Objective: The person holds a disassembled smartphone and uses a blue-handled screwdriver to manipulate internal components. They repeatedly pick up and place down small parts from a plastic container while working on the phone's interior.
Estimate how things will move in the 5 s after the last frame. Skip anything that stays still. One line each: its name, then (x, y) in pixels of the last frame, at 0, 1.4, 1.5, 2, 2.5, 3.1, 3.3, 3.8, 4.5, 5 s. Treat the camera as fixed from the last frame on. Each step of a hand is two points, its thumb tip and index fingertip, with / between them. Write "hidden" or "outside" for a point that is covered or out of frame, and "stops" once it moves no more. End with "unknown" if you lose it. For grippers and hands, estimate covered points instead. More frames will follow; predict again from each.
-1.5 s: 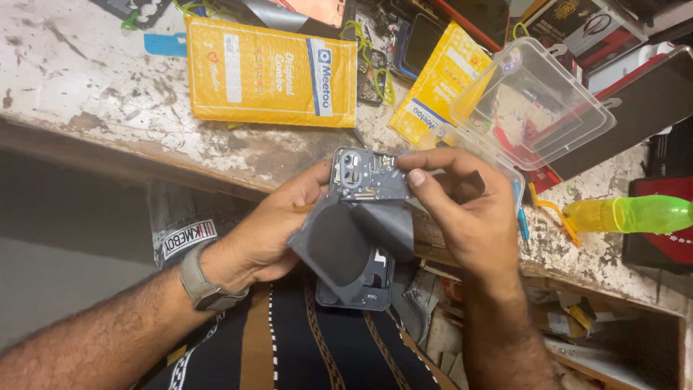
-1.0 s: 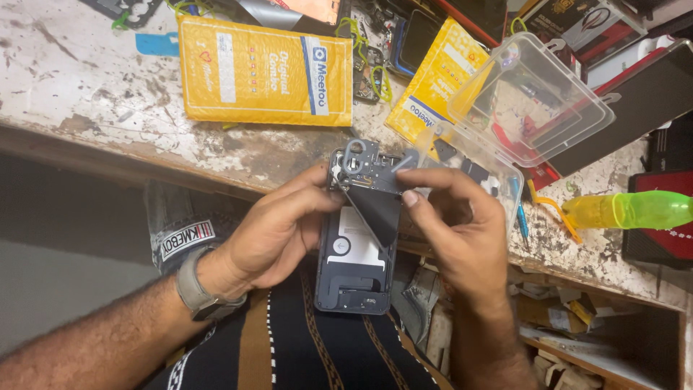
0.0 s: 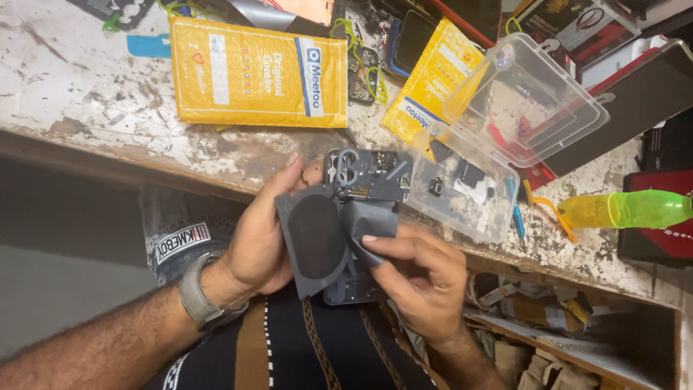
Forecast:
disassembled smartphone: (363, 227) (359, 243) (359, 243) (358, 253) (362, 255) (366, 262) stops
black inner cover with charging coil flap: (349, 217) (347, 233) (347, 231) (350, 234) (348, 246) (350, 257) stops
left hand: (292, 158)/(353, 169) (263, 161)/(366, 185) (262, 162)/(364, 186) (277, 160)/(375, 192) (271, 162)/(375, 191) (332, 199)/(372, 191) (337, 205)/(372, 193) (336, 208)/(368, 203) (335, 199)/(374, 196) (334, 194)/(370, 196)
right hand: (375, 260)/(375, 239) (373, 268)/(379, 241) (385, 268)/(382, 238) (414, 231)/(420, 193) (395, 251)/(400, 223) (390, 264)/(400, 239) (389, 266)/(399, 242) (391, 266)/(402, 242) (392, 261)/(406, 239) (395, 258)/(412, 237)

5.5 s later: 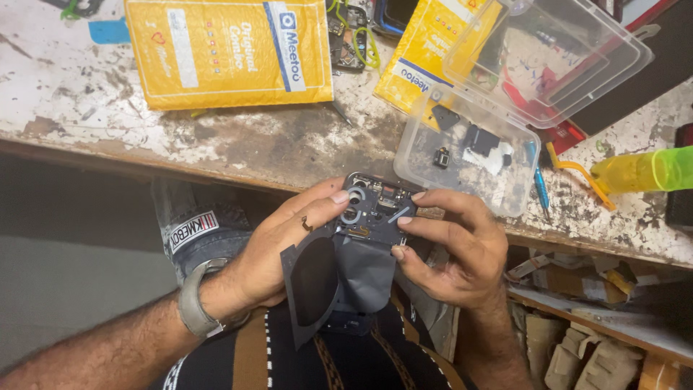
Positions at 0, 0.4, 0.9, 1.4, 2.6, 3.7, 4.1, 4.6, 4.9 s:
black inner cover with charging coil flap: (351, 244) (348, 241) (367, 235) (367, 229) (370, 233) stops
left hand: (333, 197)/(364, 189) (334, 183)/(365, 198) (332, 178)/(364, 164) (331, 192)/(360, 152) (349, 191)/(379, 172) (347, 192)/(374, 173) (341, 190)/(370, 170) (342, 191)/(371, 169) (345, 194)/(371, 170)
right hand: (395, 246)/(408, 219) (389, 242)/(400, 222) (400, 225)/(415, 218) (400, 226)/(406, 219) (407, 220)/(406, 185) (401, 229)/(405, 208) (394, 234)/(396, 196) (407, 230)/(399, 198) (403, 225)/(400, 195)

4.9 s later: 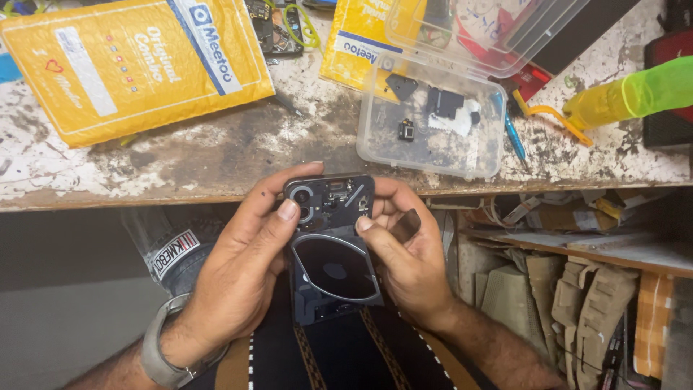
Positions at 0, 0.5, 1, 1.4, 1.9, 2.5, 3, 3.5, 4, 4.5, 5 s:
disassembled smartphone: (330, 248) (328, 248) (330, 255) (330, 256) (327, 257) (320, 252) (323, 254) (311, 246) (308, 247) stops
black inner cover with charging coil flap: (331, 238) (329, 238) (334, 246) (334, 249) (335, 248) (328, 238) (329, 240) (314, 238) (311, 239) (308, 235) (309, 233)
left hand: (289, 205)/(317, 170) (285, 208)/(313, 173) (292, 215)/(325, 179) (300, 219)/(331, 180) (305, 218)/(335, 176) (303, 215)/(335, 172) (305, 212)/(340, 173) (305, 204)/(332, 182) (301, 204)/(326, 191) (291, 207)/(327, 186) (292, 208)/(322, 186)
right hand: (364, 222)/(356, 190) (362, 220)/(351, 188) (347, 222)/(347, 183) (346, 222)/(339, 197) (359, 210)/(351, 184) (366, 217)/(350, 184) (358, 208)/(355, 190) (331, 199)/(342, 188) (326, 188)/(344, 192) (318, 203)/(340, 175) (312, 204)/(337, 170)

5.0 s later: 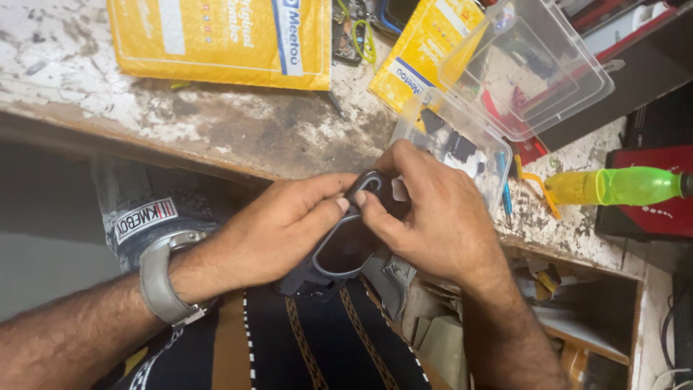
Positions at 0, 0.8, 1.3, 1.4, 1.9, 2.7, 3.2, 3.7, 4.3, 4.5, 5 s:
disassembled smartphone: (344, 236) (350, 238) (349, 230) (346, 231) (348, 242) (350, 241) (342, 244) (351, 227) (377, 185) (371, 176) (374, 177)
black inner cover with charging coil flap: (351, 229) (355, 231) (356, 220) (354, 218) (353, 228) (353, 229) (341, 222) (351, 201) (377, 160) (366, 152) (366, 153)
blue-handled screwdriver: (506, 195) (506, 195) (506, 195) (506, 195) (506, 195) (506, 195) (506, 195) (506, 195) (517, 186) (563, 185) (565, 174)
orange-handled brush: (538, 182) (538, 182) (538, 182) (538, 182) (538, 182) (538, 182) (529, 173) (568, 183) stops
left hand: (347, 201)/(371, 188) (346, 210)/(367, 191) (333, 196)/(359, 179) (327, 195)/(352, 176) (323, 201)/(343, 179) (377, 268)/(349, 140) (356, 248)/(348, 156) (346, 219)/(348, 129) (377, 175)/(376, 91) (368, 170)/(366, 77) (375, 178)/(370, 81)
right hand: (361, 202)/(388, 177) (364, 210)/(385, 175) (382, 204)/(392, 149) (409, 195)/(428, 147) (389, 246)/(405, 203) (405, 256)/(409, 213) (520, 185)/(538, 167) (540, 205)/(538, 194) (514, 205)/(521, 188) (559, 199)/(578, 166) (533, 183)/(531, 184)

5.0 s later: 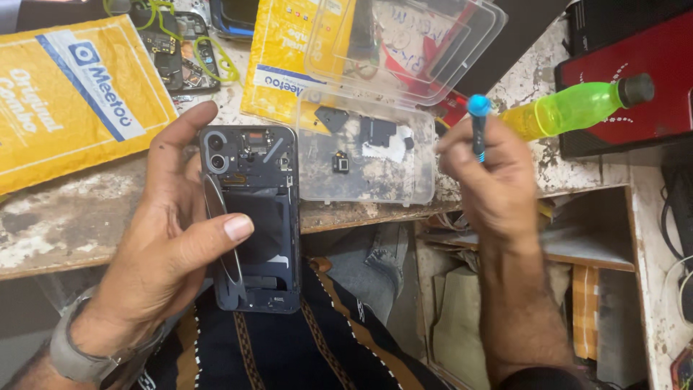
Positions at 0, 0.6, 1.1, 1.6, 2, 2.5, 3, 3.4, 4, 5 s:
disassembled smartphone: (252, 219) (253, 221) (250, 231) (252, 237) (240, 237) (236, 239) (239, 234) (239, 233) (242, 243) (245, 300)
black inner cover with charging coil flap: (233, 197) (233, 198) (233, 210) (235, 216) (217, 215) (213, 218) (217, 216) (217, 213) (234, 228) (240, 279)
blue-handled screwdriver: (479, 132) (409, 170) (377, 185) (409, 163) (401, 194) (383, 187) (373, 183) (385, 159) (390, 124) (367, 214)
left hand: (243, 227)/(215, 109) (247, 228)/(219, 107) (249, 239)/(220, 115) (257, 246)/(218, 120) (231, 253)/(199, 118) (230, 257)/(197, 120) (231, 256)/(200, 118) (230, 254)/(198, 119) (272, 260)/(215, 133) (289, 326)/(216, 193)
right hand: (452, 150)/(450, 150) (401, 183)/(388, 170) (375, 197)/(367, 185) (411, 159)/(401, 150) (379, 154)/(376, 148) (356, 160)/(354, 150) (354, 155)/(354, 149) (366, 141)/(369, 133) (375, 136)/(374, 129) (331, 229)/(332, 222)

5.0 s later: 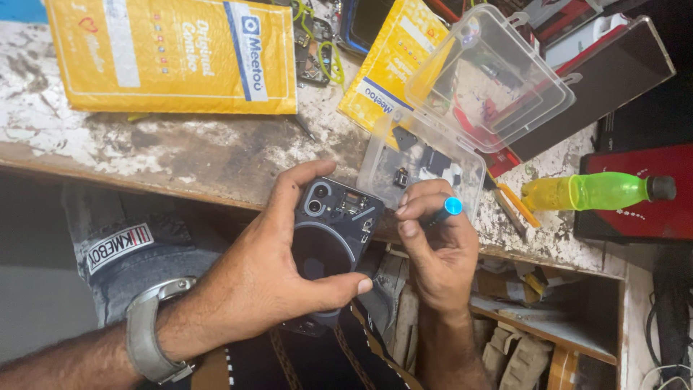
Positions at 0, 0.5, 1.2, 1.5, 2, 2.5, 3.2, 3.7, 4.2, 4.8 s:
black inner cover with charging coil flap: (328, 236) (325, 234) (329, 238) (329, 238) (328, 240) (330, 241) (323, 242) (317, 247) (323, 239) (319, 235)
blue-handled screwdriver: (442, 213) (433, 209) (416, 216) (415, 214) (423, 212) (422, 205) (406, 209) (398, 210) (408, 205) (406, 206)
left hand: (361, 287)/(326, 160) (359, 286)/(322, 161) (361, 300)/(328, 165) (363, 300)/(327, 166) (361, 302)/(329, 168) (360, 303)/(326, 170) (350, 293)/(315, 168) (335, 293)/(309, 172) (355, 290)/(317, 166) (352, 286)/(316, 164)
right hand: (400, 221)/(404, 214) (389, 220)/(395, 214) (376, 216)/(379, 210) (376, 215)/(377, 210) (378, 221)/(387, 202) (381, 218)/(385, 202) (375, 215)/(373, 195) (370, 216)/(366, 192) (376, 211)/(375, 186) (367, 216)/(372, 185)

